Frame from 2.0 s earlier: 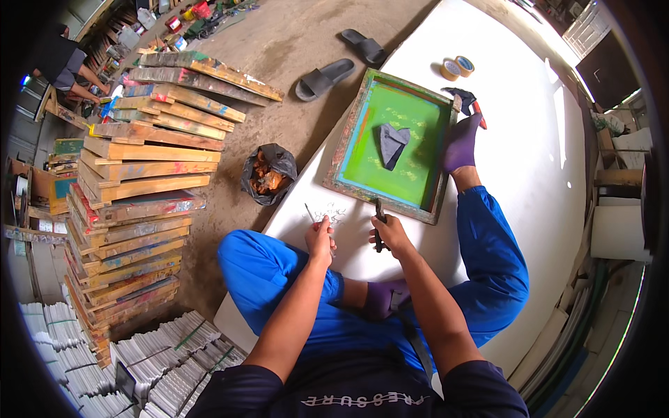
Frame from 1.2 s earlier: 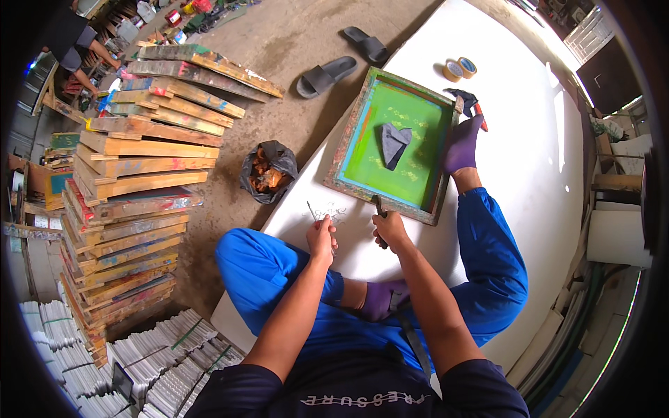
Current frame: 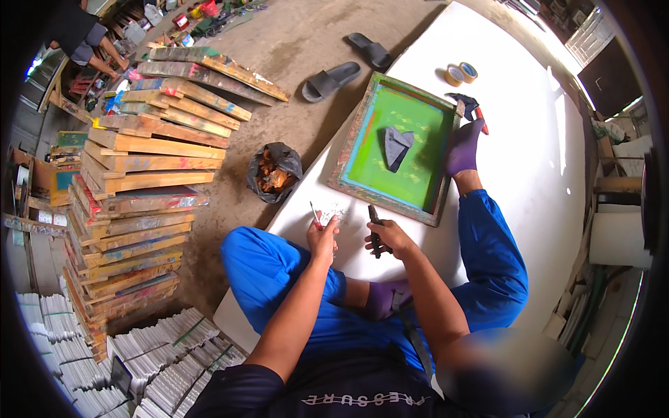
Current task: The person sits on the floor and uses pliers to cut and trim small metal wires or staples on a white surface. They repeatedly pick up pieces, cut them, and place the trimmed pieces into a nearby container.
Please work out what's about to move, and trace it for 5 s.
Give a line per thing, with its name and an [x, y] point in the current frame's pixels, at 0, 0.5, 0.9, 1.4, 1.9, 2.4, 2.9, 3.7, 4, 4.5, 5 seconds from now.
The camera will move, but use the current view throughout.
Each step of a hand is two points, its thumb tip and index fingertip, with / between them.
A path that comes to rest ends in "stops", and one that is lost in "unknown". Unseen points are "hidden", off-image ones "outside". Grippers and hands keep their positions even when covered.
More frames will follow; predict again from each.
black pliers: [374, 226] [389, 219] [401, 222] [385, 215] [354, 241] [379, 218] [383, 217] [382, 217] [356, 234] [370, 222] [368, 216]
left hand: [336, 216]/[323, 213] [337, 217]/[332, 217] [337, 217]/[336, 219] [338, 217]/[337, 219] [338, 217]/[347, 223] [339, 216]/[330, 214] [341, 218]/[341, 219] [344, 218]/[343, 221] [341, 219]/[343, 225] [331, 217]/[332, 224] [332, 215]/[333, 223]
right hand: [368, 224]/[368, 229] [385, 213]/[382, 219] [390, 212]/[389, 222] [383, 219]/[390, 222] [348, 247]/[351, 252] [371, 218]/[374, 224] [377, 214]/[379, 220] [377, 219]/[378, 224] [352, 240]/[357, 246] [362, 221]/[363, 226] [361, 216]/[363, 221]

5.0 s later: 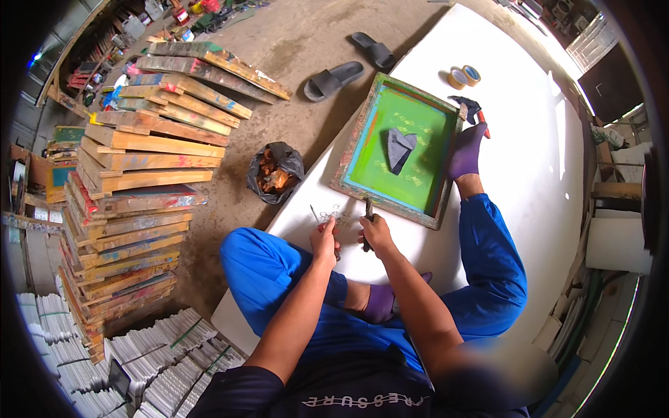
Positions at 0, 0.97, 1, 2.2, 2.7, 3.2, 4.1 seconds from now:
black pliers: [368, 217] [367, 220] [368, 219] [376, 221] [379, 220] [377, 216] [351, 238]
right hand: [361, 217]/[363, 223] [362, 222]/[362, 227] [362, 222]/[362, 227] [369, 217]/[369, 223] [373, 214]/[373, 220] [375, 219]/[376, 227] [345, 241]/[346, 242]

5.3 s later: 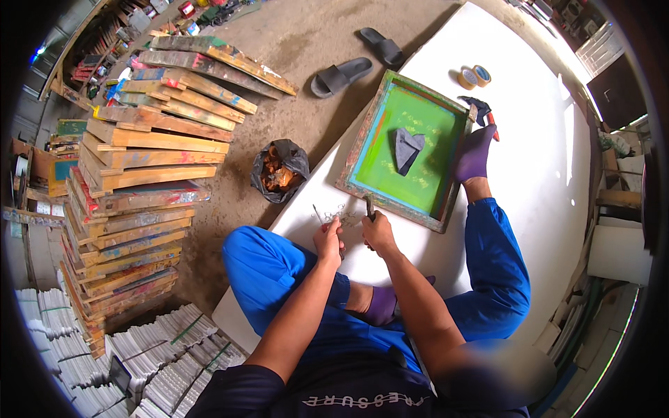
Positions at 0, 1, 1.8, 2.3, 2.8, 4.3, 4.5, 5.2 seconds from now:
black pliers: [371, 213] [374, 226] [383, 213] [382, 213] [358, 242] [380, 214] [379, 211] [356, 243]
right hand: [365, 217]/[367, 222] [367, 225]/[367, 230] [378, 215]/[380, 219] [377, 218]/[379, 220] [351, 250]/[352, 251] [376, 216]/[377, 222] [377, 217]/[380, 220] [349, 251]/[352, 249]

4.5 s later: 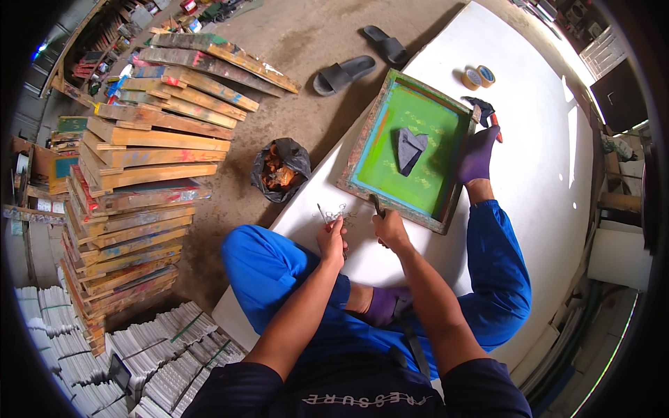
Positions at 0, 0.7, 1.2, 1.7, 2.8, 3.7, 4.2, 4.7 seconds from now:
black pliers: [378, 211] [355, 243] [371, 215] [372, 213] [360, 229] [362, 201] [363, 207] [360, 201]
right hand: [376, 216]/[379, 220] [349, 251]/[351, 249] [365, 213]/[365, 217] [366, 213]/[368, 217] [355, 236]/[358, 237] [362, 210]/[367, 212] [360, 211]/[366, 205] [362, 210]/[366, 206]

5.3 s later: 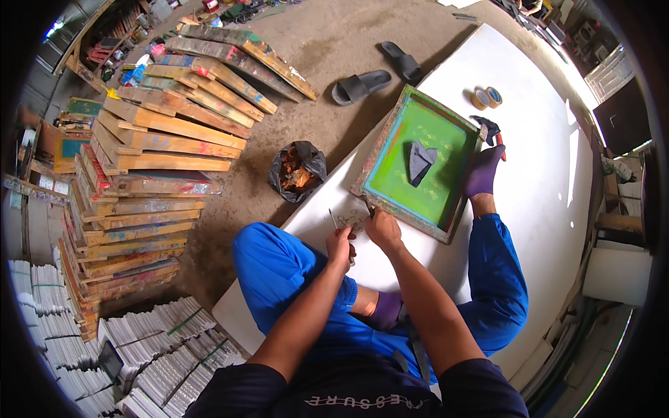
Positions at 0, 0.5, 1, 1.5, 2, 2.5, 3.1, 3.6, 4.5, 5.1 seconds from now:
black pliers: [371, 211] [369, 211] [369, 208] [372, 212] [358, 242] [380, 220] [389, 223] [376, 214] stops
right hand: [370, 218]/[375, 214] [370, 218]/[376, 215] [370, 215]/[374, 214] [371, 217]/[377, 216] [357, 252]/[362, 250] [374, 214]/[373, 220] [379, 215]/[381, 223] [372, 221]/[378, 223] [369, 216]/[368, 220] [373, 211]/[372, 221]

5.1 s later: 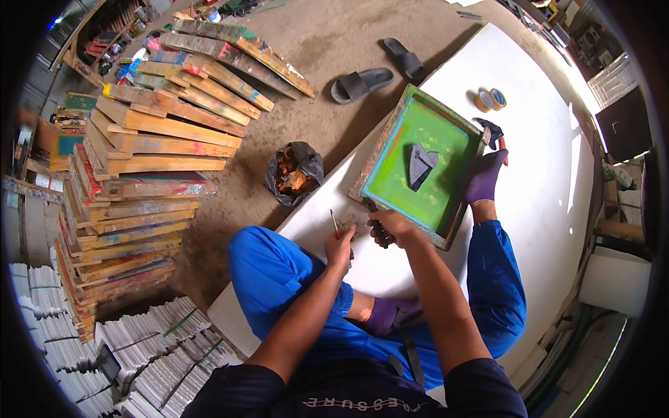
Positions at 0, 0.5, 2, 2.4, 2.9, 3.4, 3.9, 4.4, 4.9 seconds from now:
black pliers: [377, 222] [369, 216] [373, 224] [368, 214] [366, 217] [360, 248] [365, 221] [369, 218] [359, 224]
left hand: [354, 224]/[350, 236] [347, 220]/[347, 230] [349, 228]/[349, 240] [345, 223]/[346, 233] [338, 222]/[342, 229] [343, 225]/[343, 230] [346, 226]/[346, 232] [349, 225]/[346, 232] [342, 220]/[343, 229]
right hand: [371, 215]/[370, 224] [367, 220]/[372, 225] [367, 217]/[367, 227] [364, 217]/[367, 225] [362, 222]/[369, 227] [353, 252]/[354, 253] [362, 211]/[356, 216] [363, 214]/[362, 221] [356, 231]/[364, 231]

